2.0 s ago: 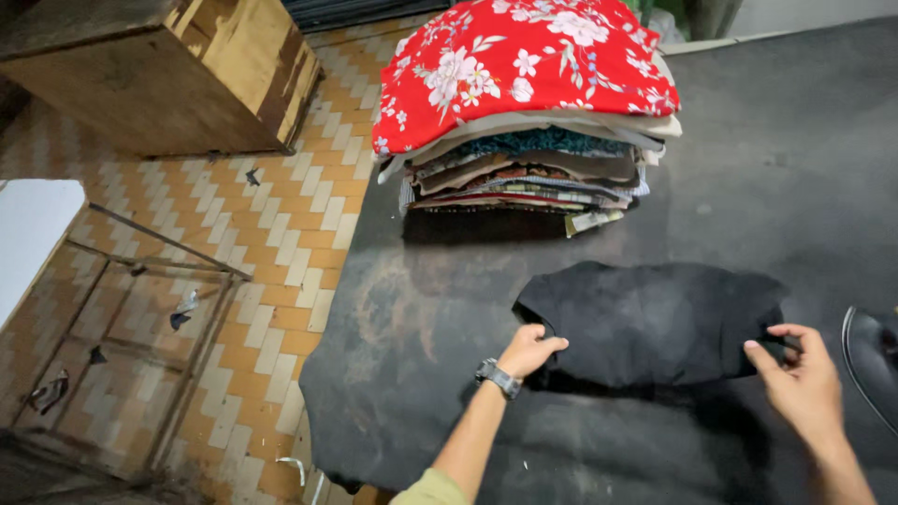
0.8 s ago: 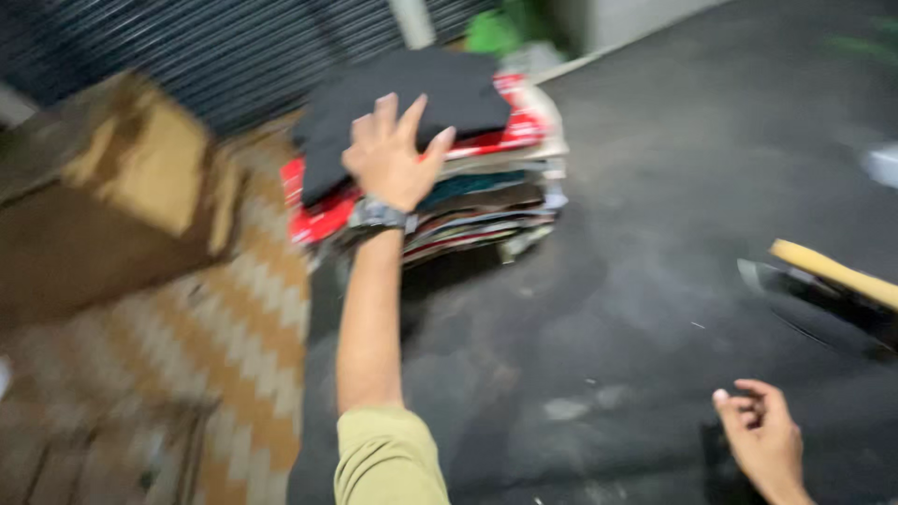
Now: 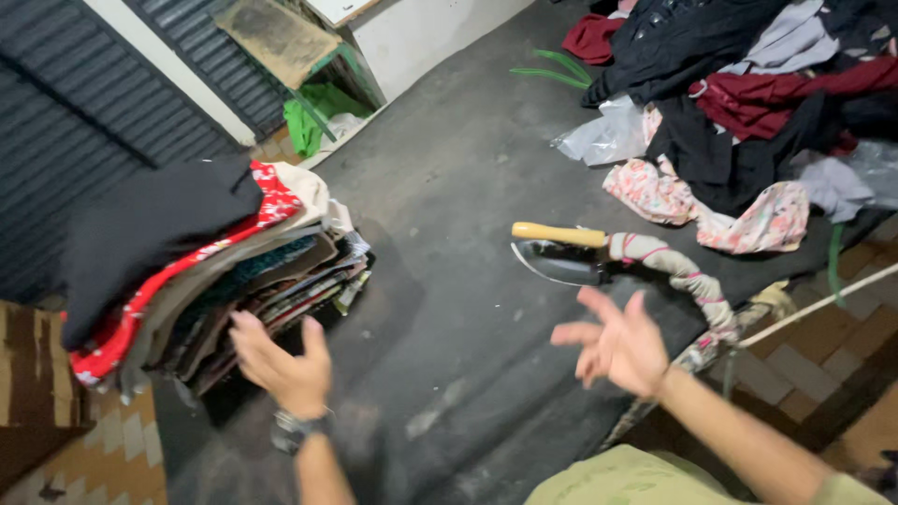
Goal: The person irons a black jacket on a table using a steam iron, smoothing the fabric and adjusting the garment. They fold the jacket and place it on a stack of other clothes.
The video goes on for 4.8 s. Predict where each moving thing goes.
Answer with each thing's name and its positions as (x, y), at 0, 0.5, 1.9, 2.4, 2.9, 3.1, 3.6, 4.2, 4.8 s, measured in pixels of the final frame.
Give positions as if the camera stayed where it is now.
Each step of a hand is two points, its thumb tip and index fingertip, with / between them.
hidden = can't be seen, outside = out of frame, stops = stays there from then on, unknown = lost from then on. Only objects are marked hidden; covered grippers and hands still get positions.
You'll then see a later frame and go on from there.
black buttoned jacket: (685, 42) (685, 42) outside (463, 386) (443, 395) (464, 391) (502, 460) (438, 382) (441, 361)
left hand: (313, 327)/(247, 321) (448, 398)/(422, 387) (322, 453)/(335, 430) (379, 498)/(369, 485) (372, 422)/(334, 395) (382, 461)/(368, 438) outside (332, 428)/(305, 421) (300, 495)/(293, 500)
right hand: (585, 342)/(585, 294) (653, 135)/(662, 108) (574, 361)/(531, 373) (570, 326)/(544, 308) (492, 393)/(462, 361) (499, 382)/(486, 366) (617, 339)/(618, 312) (486, 303)/(492, 287) (502, 404)/(497, 397)

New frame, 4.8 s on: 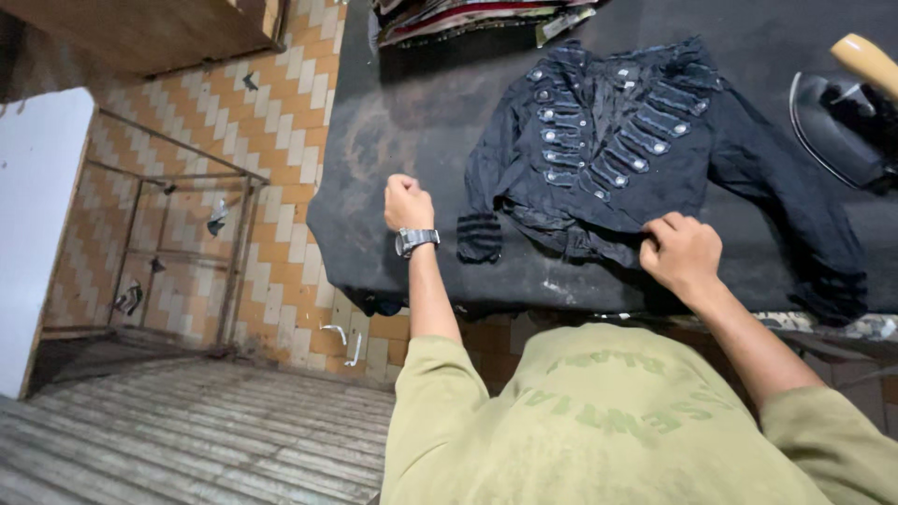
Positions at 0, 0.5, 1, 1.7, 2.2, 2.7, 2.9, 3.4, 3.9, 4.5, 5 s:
black buttoned jacket: (624, 154) (616, 149) (621, 192) (630, 190) (617, 192) (615, 197) (612, 199) (595, 206) (621, 201) (624, 212) (618, 182)
left hand: (425, 183)/(419, 183) (489, 228)/(483, 226) (591, 201)/(584, 199) (584, 116)/(581, 116) (612, 115)/(612, 91) (625, 135)/(619, 134) (640, 135)/(626, 141) (629, 147)/(627, 135) (615, 137)/(615, 142) (628, 143)/(625, 152) (607, 96)/(612, 67)
right hand: (645, 238)/(646, 228) (699, 245)/(702, 236) (630, 189)/(626, 171) (657, 129)/(648, 103) (651, 134)/(640, 125) (642, 143)/(638, 130) (639, 143)/(640, 131) (637, 155)/(631, 151) (652, 147)/(648, 135) (639, 153)/(635, 139) (648, 92)/(650, 67)

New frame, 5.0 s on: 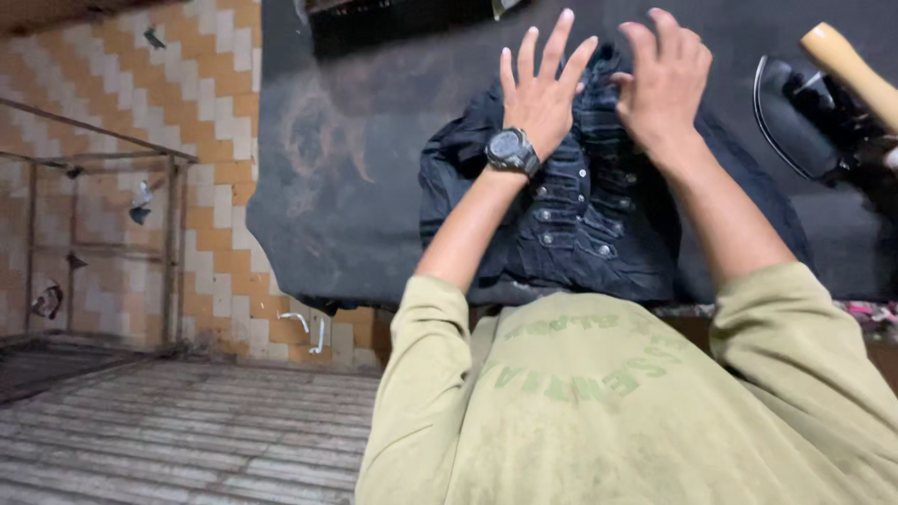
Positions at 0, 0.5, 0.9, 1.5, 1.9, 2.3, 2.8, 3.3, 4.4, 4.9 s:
black buttoned jacket: (589, 189) (589, 174) (596, 168) (605, 176) (600, 182) (576, 181) (617, 187) (632, 154) (575, 132) (594, 145)
left hand: (578, 93)/(583, 62) (571, 195)/(571, 170) (586, 206)/(587, 170) (590, 215)/(586, 168) (584, 216)/(572, 174) (567, 179)/(559, 151) (528, 161)/(531, 146) (459, 100)/(448, 97) (527, 239)/(491, 198) (464, 243)/(463, 227)
right hand: (622, 92)/(626, 64) (608, 198)/(592, 181) (624, 205)/(610, 196) (611, 189)/(603, 176) (597, 194)/(591, 181) (575, 182)/(570, 168) (534, 127)/(534, 87) (793, 135)/(869, 56) (628, 247)/(654, 212) (720, 250)/(719, 230)

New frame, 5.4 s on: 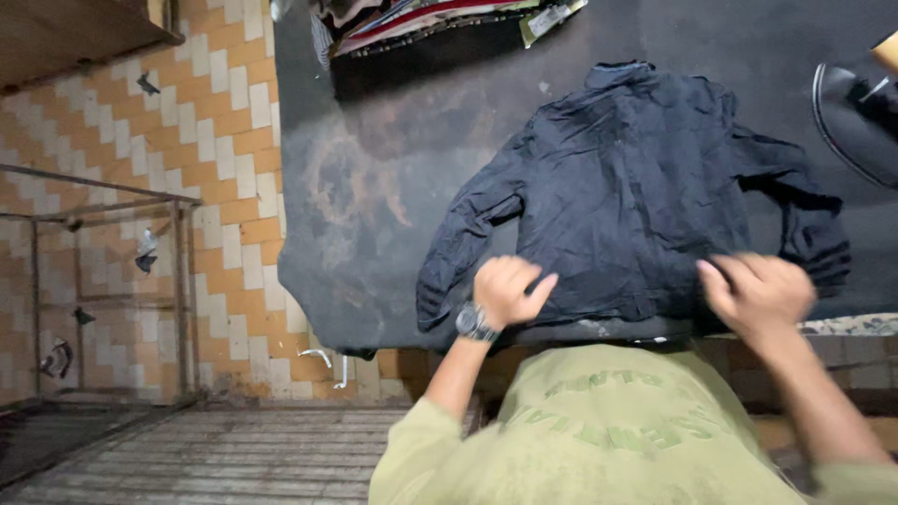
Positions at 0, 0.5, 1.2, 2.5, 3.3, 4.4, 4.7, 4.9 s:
black buttoned jacket: (631, 203) (640, 191) (674, 169) (632, 197) (622, 206) (650, 171) stops
steam iron with wooden handle: (862, 115) (862, 115) (862, 115) (635, 46) (623, 88) (637, 89) (842, 57) outside
left hand: (551, 279)/(535, 279) (578, 146)/(557, 134) (618, 66)/(608, 81) (564, 83)/(543, 95) (530, 133)/(523, 131) (508, 129)/(496, 118) (521, 239)/(504, 227) (639, 269)/(626, 234)
right hand: (702, 265)/(715, 263) (677, 129)/(697, 90) (631, 140)/(655, 97) (622, 79)/(638, 47) (621, 97)/(636, 75) (633, 95)/(625, 76) (807, 78)/(862, 29) (817, 114)/(879, 85)

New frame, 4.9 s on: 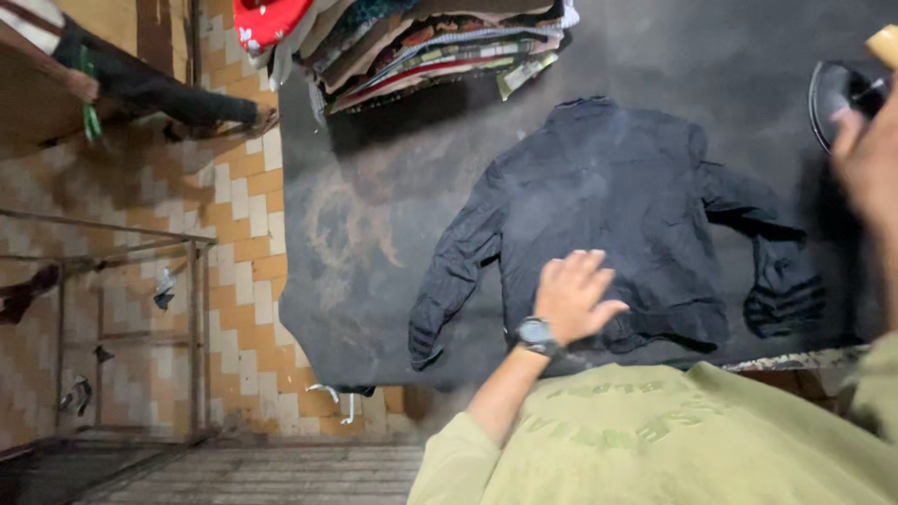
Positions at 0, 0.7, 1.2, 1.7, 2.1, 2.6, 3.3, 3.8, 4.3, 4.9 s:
black buttoned jacket: (603, 217) (600, 229) (601, 224) (613, 220) (606, 231) (595, 227) (603, 229) (601, 233) (600, 233) (603, 240)
steam iron with wooden handle: (856, 98) (857, 135) (857, 135) (857, 135) (857, 135) (857, 135) (857, 135) (857, 135) (813, 123) (697, 158)
left hand: (620, 308)/(605, 274) (698, 254)/(691, 232) (704, 178)/(703, 147) (473, 132)/(525, 129) (521, 217)/(496, 207) (484, 211)/(479, 205) (493, 199)/(487, 190) (509, 213)/(488, 191) (478, 208)/(472, 191) (490, 199)/(498, 182)
right hand: (783, 156)/(839, 128) (814, 243)/(835, 234) (875, 263)/(876, 257) (671, 248)/(655, 222) (706, 164)/(695, 140) (679, 140)/(681, 119) (704, 232)/(690, 201) (621, 196)/(636, 157) (737, 137)/(768, 96) (704, 175)/(717, 146)

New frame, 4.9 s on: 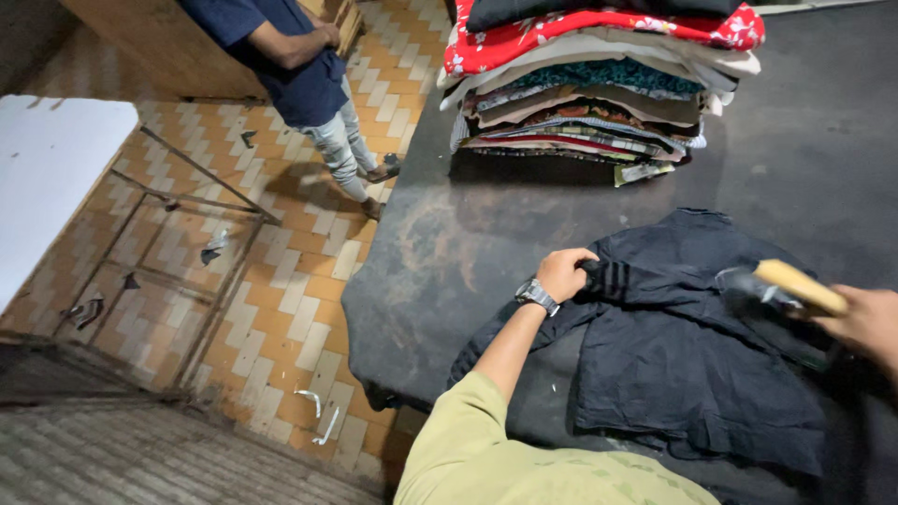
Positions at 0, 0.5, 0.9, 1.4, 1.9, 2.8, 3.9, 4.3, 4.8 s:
black buttoned jacket: (695, 337) (671, 334) (674, 336) (664, 343) (660, 339) (686, 327) (686, 318) (671, 313) (683, 322)
steam iron with wooden handle: (789, 306) (715, 279) (708, 279) (649, 275) (643, 268) hidden hidden hidden hidden
left hand: (579, 269)/(592, 258) (570, 263)/(586, 245) (566, 260)/(569, 253) (586, 282)/(568, 276) (564, 280)/(559, 293) (577, 294)/(554, 279) (578, 281)/(567, 287) (588, 269)/(579, 262) (589, 273)/(579, 250)
right hand: (792, 323)/(810, 302) (732, 282)/(753, 267) (725, 281)/(750, 272) (662, 281)/(682, 271) (646, 271)/(671, 259) (744, 316)/(766, 306) (610, 288)/(616, 253) (599, 294)/(595, 263) (595, 301)/(597, 261)

